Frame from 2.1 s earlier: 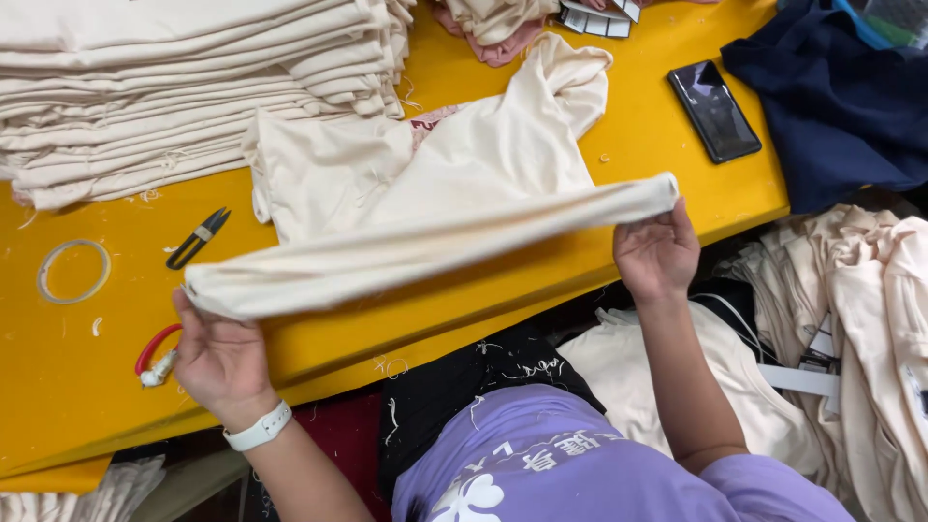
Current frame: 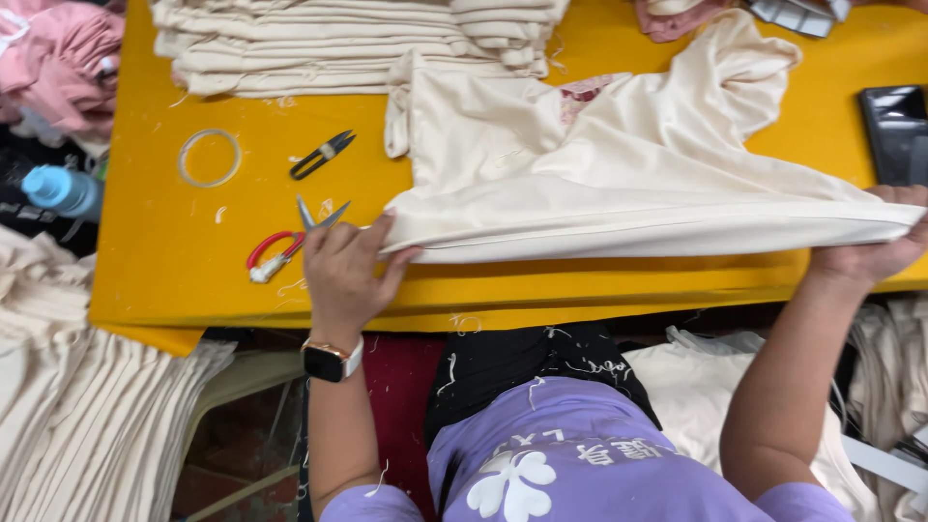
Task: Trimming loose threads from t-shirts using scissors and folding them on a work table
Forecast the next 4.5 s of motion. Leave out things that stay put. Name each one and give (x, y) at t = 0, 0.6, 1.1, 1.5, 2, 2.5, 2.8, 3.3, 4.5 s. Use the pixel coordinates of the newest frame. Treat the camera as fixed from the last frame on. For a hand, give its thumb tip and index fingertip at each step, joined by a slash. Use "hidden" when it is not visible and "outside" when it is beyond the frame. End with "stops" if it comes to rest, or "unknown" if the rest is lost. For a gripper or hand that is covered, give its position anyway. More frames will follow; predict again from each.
cream FUBU t-shirt: (609, 167) (613, 181) (577, 181) (593, 130) (568, 175) (563, 172) (560, 171) (559, 173) (549, 183)
left hand: (413, 249)/(388, 215) (313, 221)/(306, 188) (261, 174)/(228, 152) (321, 197)/(315, 183) (399, 236)/(391, 224) (623, 232)/(630, 229) (624, 232)/(628, 229) (624, 232)/(626, 231) (626, 285)/(632, 275)
right hand: outside/(911, 231) outside/(897, 263) (908, 210)/(890, 182) (893, 181)/(879, 167) (746, 236)/(764, 236) (674, 246)/(668, 242) (670, 247)/(668, 246) (673, 235)/(682, 236) (674, 272)/(675, 270)

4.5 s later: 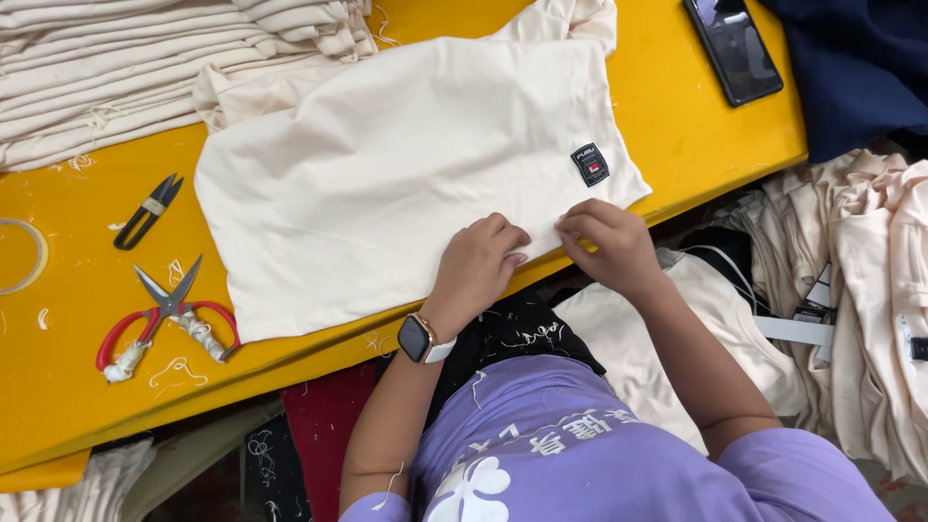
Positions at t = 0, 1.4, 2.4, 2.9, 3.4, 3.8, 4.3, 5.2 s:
cream FUBU t-shirt: (413, 174) (466, 238) (415, 72) outside (591, 384) (652, 454) (534, 338) (524, 196)
left hand: (522, 256)/(525, 243) (293, 448)/(303, 407) unknown
right hand: (563, 230)/(562, 228) (759, 310)/(738, 304) unknown

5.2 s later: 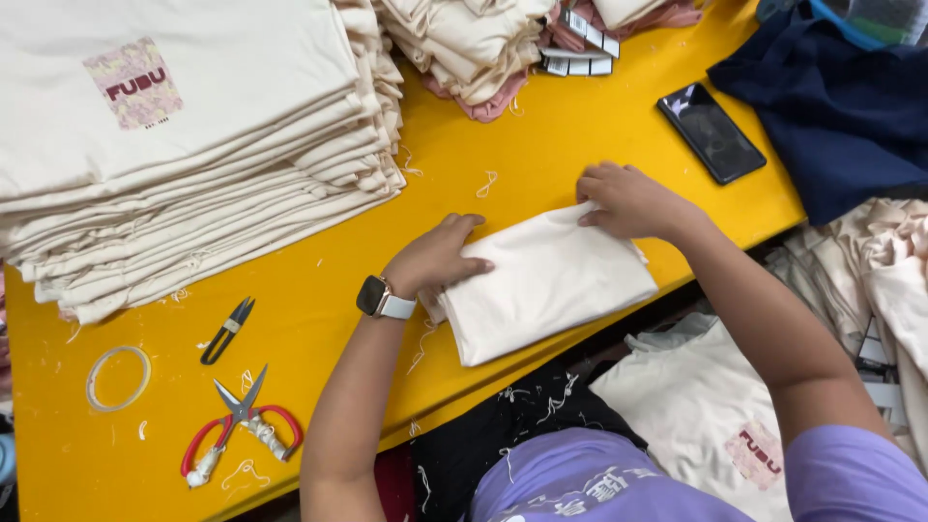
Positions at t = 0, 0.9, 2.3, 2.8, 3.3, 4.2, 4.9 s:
cream FUBU t-shirt: (539, 283) (561, 260) outside outside outside stops
cream FUBU t-shirt: (703, 413) (703, 413) (703, 413) (703, 413) (703, 413) (754, 443) (764, 477)
left hand: (489, 266)/(482, 221) (528, 302)/(526, 253) (421, 234)/(408, 201) (421, 228)/(407, 196) (422, 221)/(406, 189) (647, 429)/(649, 421) (719, 425)/(713, 426)
right hand: (579, 224)/(581, 204) (629, 212)/(636, 195) outside outside (549, 212)/(536, 195) (651, 441)/(660, 432) (812, 469)/(797, 446)

